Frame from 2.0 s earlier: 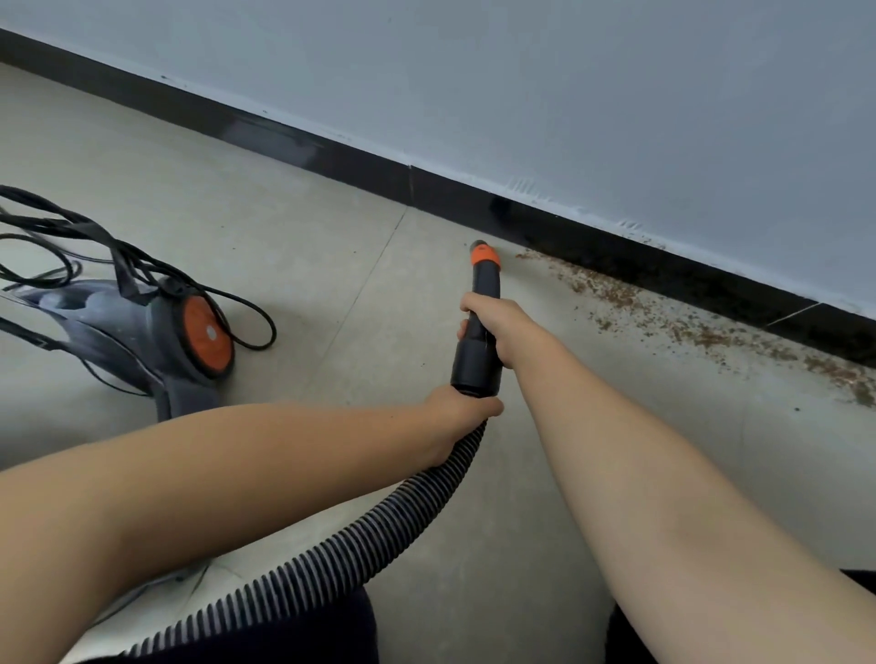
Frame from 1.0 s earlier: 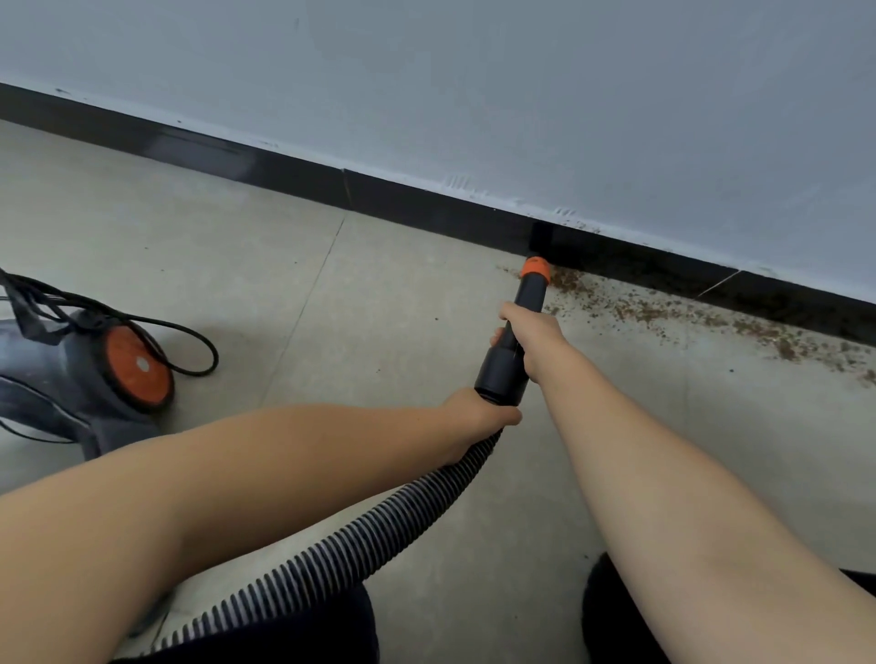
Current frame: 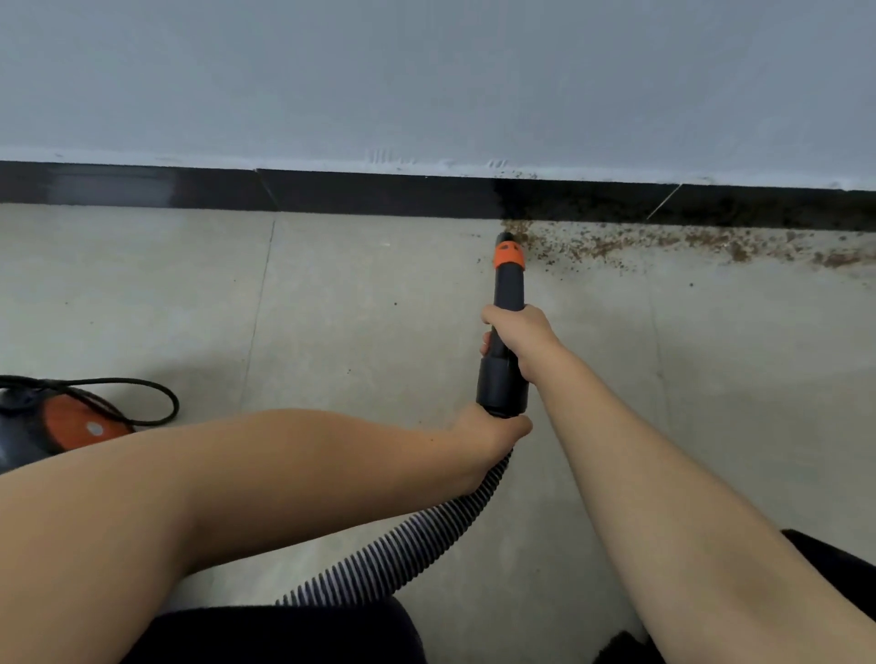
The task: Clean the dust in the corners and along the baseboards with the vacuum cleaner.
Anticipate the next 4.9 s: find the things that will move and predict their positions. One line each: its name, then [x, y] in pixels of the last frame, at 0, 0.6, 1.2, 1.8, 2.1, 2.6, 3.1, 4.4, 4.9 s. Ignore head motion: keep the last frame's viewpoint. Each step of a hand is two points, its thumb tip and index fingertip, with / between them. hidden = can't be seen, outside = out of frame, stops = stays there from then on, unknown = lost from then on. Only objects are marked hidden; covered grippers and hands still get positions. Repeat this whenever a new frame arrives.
black and orange vacuum nozzle with ribbed hose: [502, 376] [474, 395] [484, 411] [539, 394] [524, 387] [524, 423] [569, 441] [649, 385] [595, 376]
left hand: [523, 429]/[514, 423] [500, 445]/[491, 442] [509, 465]/[499, 460] [554, 450]/[544, 440] [543, 441]/[533, 434] [564, 480]/[541, 479] [594, 499]/[571, 496] [681, 441]/[667, 434] [631, 424]/[619, 419]
right hand: [483, 322]/[491, 318] [451, 338]/[460, 334] [461, 352]/[471, 348] [527, 337]/[536, 337] [507, 331]/[515, 328] [493, 367]/[499, 362] [547, 379]/[557, 379] [623, 330]/[628, 330] [563, 326]/[569, 323]

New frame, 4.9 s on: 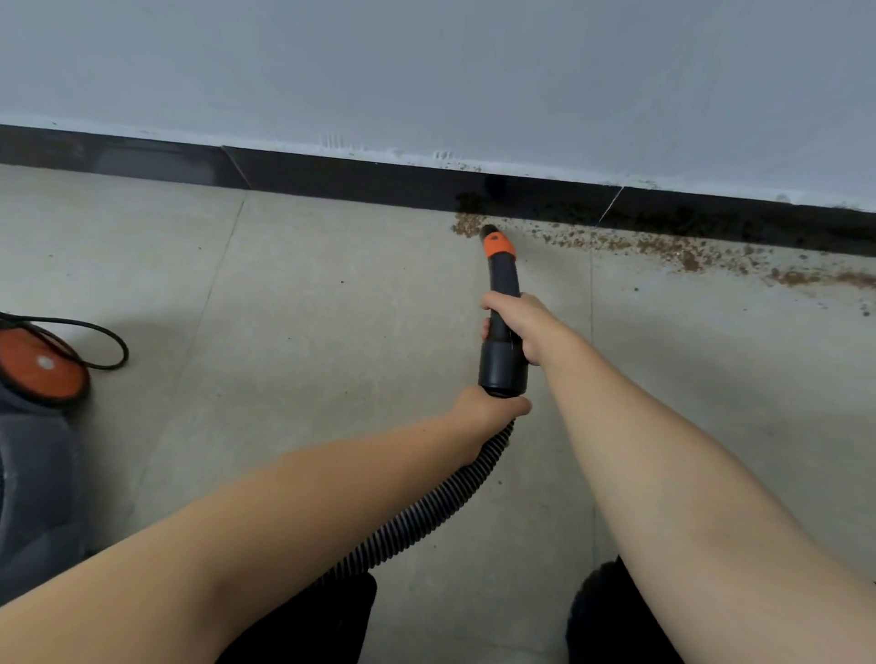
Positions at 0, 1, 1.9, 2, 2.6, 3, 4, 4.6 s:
black and orange vacuum nozzle with ribbed hose: [502, 360] [475, 343] [483, 337] [472, 336] [512, 352] [545, 338] [672, 349] [770, 376]
left hand: [528, 408]/[516, 402] [503, 388]/[492, 384] [508, 381]/[496, 373] [498, 378]/[486, 371] [531, 402]/[521, 394] [556, 388]/[547, 381] [695, 401]/[671, 397] [799, 428]/[770, 421]
right hand: [479, 310]/[488, 308] [451, 297]/[459, 294] [465, 289]/[473, 286] [452, 287]/[461, 284] [498, 301]/[506, 298] [534, 287]/[541, 288] [660, 297]/[663, 299] [752, 327]/[756, 325]

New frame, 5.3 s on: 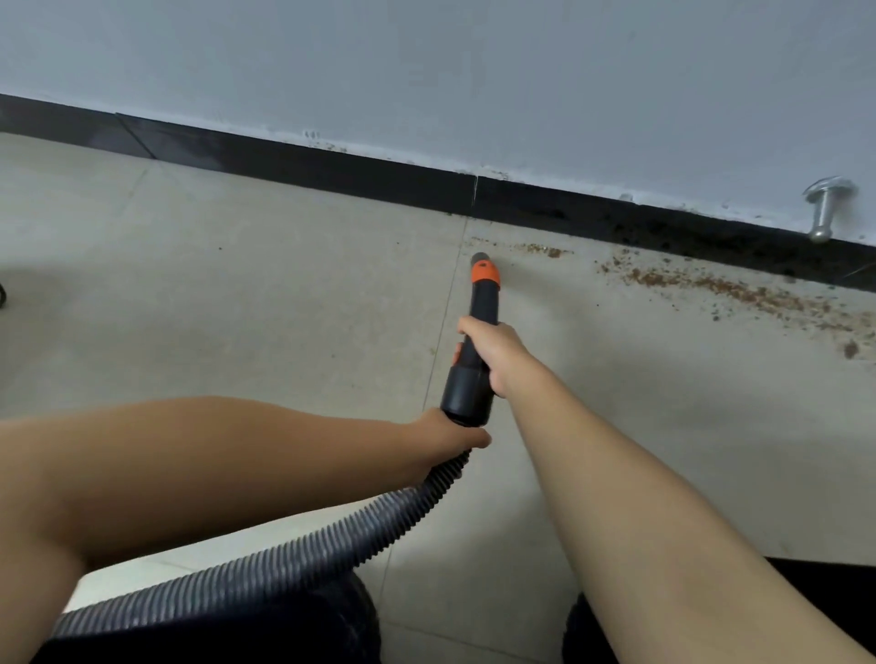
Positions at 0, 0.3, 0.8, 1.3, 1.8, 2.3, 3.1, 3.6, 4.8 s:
black and orange vacuum nozzle with ribbed hose: [468, 386] [451, 374] [522, 354] [483, 347] [505, 337] [426, 336] [519, 423] [621, 419] [700, 459]
left hand: [486, 442]/[473, 436] [466, 428]/[452, 421] [534, 406]/[521, 399] [497, 400]/[485, 394] [513, 380]/[500, 375] [445, 382]/[434, 377] [528, 479]/[515, 472] [632, 481]/[616, 471] [730, 518]/[699, 508]
right hand: [456, 334]/[463, 334] [444, 323]/[453, 322] [511, 307]/[520, 307] [475, 302]/[481, 302] [504, 289]/[512, 291] [413, 289]/[420, 286] [518, 365]/[524, 364] [611, 363]/[618, 363] [689, 403]/[699, 402]

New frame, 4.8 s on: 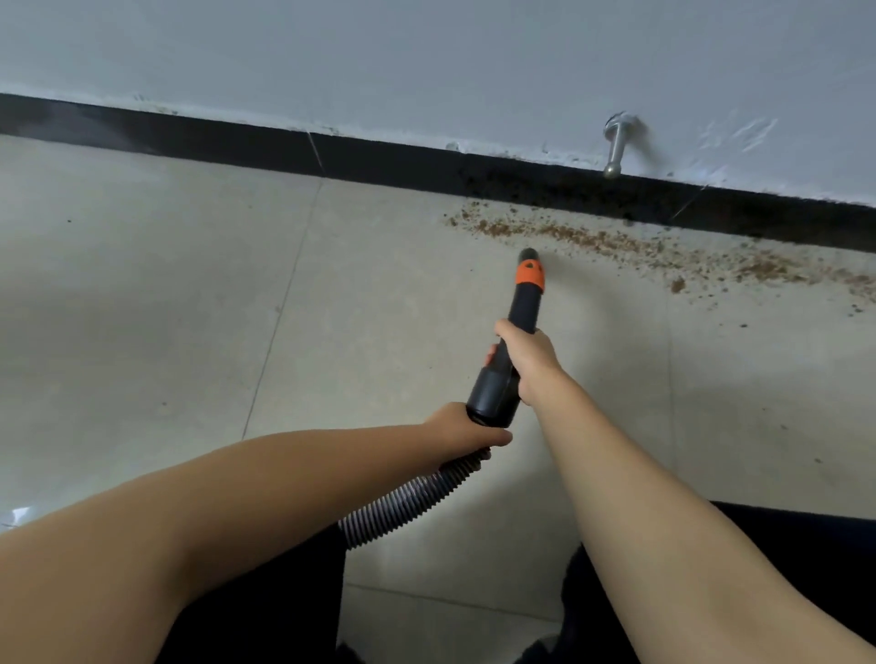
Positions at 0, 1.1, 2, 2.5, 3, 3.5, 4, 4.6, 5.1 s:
black and orange vacuum nozzle with ribbed hose: [495, 387] [500, 355] [520, 329] [463, 317] [391, 355] [398, 371] [531, 367] [541, 374] [641, 400]
left hand: [511, 437]/[495, 432] [509, 398]/[495, 392] [529, 370]/[515, 364] [479, 356]/[466, 352] [408, 397]/[394, 397] [397, 418]/[385, 417] [525, 415]/[514, 408] [552, 424]/[538, 420] [648, 455]/[629, 447]
right hand: [491, 337]/[500, 335] [496, 306]/[505, 303] [517, 283]/[525, 281] [449, 269]/[457, 266] [391, 302]/[399, 301] [413, 317]/[420, 319] [544, 321]/[549, 325] [532, 321]/[539, 323] [639, 348]/[645, 350]

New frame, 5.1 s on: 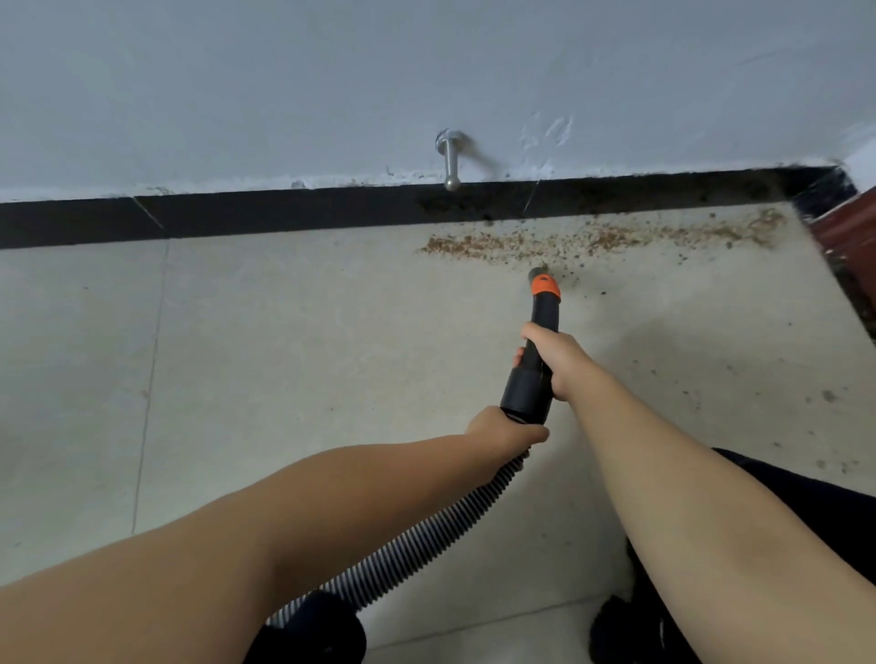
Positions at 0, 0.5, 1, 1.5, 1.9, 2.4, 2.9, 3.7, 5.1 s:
black and orange vacuum nozzle with ribbed hose: [528, 387] [498, 381] [575, 367] [496, 372] [544, 354] [474, 367] [524, 340] [467, 351] [508, 340]
left hand: [544, 437]/[528, 434] [527, 424]/[510, 423] [601, 409]/[580, 408] [527, 412]/[508, 413] [567, 396]/[546, 393] [504, 404]/[488, 403] [545, 379]/[528, 378] [492, 388]/[477, 386] [533, 378]/[517, 379]
right hand: [516, 339]/[522, 340] [473, 336]/[479, 335] [556, 325]/[563, 322] [471, 327]/[476, 325] [527, 311]/[534, 310] [449, 322]/[455, 319] [507, 297]/[514, 294] [448, 306]/[455, 303] [487, 297]/[493, 295]

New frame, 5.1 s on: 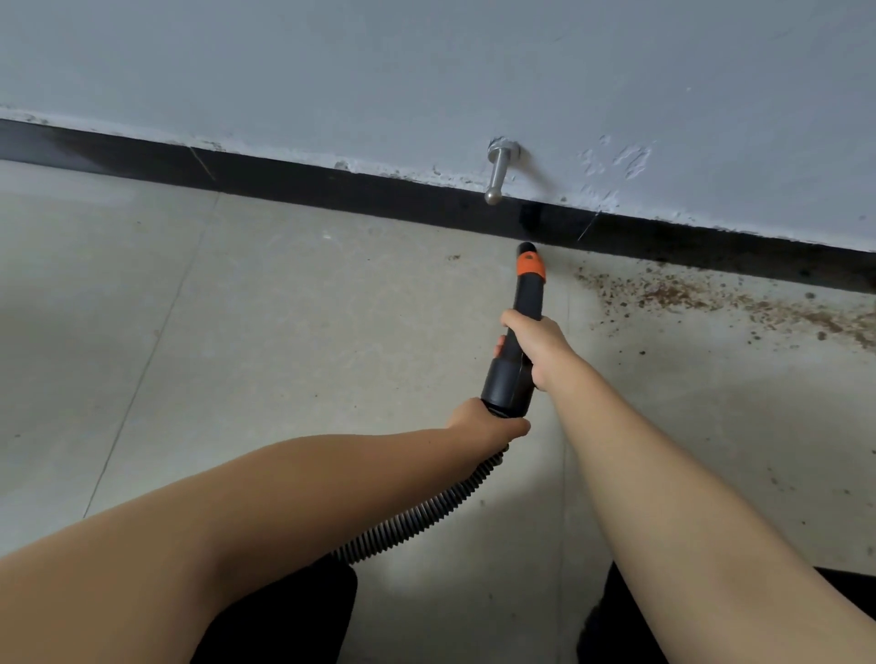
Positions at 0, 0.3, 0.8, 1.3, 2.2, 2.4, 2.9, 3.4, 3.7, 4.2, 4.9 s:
black and orange vacuum nozzle with ribbed hose: [509, 378] [460, 401] [478, 418] [569, 493] [549, 454] [586, 462] [617, 458] [708, 446] [670, 449] [646, 424] [608, 418]
left hand: [523, 428]/[507, 422] [484, 450]/[469, 443] [497, 468]/[484, 462] [571, 550]/[558, 534] [560, 508]/[544, 503] [594, 519]/[577, 507] [631, 516]/[619, 505] [726, 504]/[706, 494] [689, 509]/[666, 496] [659, 478]/[637, 465] [627, 469]/[607, 458]
right hand: [499, 326]/[507, 325] [439, 349]/[446, 345] [465, 362]/[472, 358] [580, 428]/[588, 429] [544, 391]/[550, 391] [585, 401]/[594, 402] [606, 399]/[614, 398] [694, 388]/[704, 391] [657, 391]/[664, 392] [638, 369]/[646, 371] [595, 362]/[600, 361]

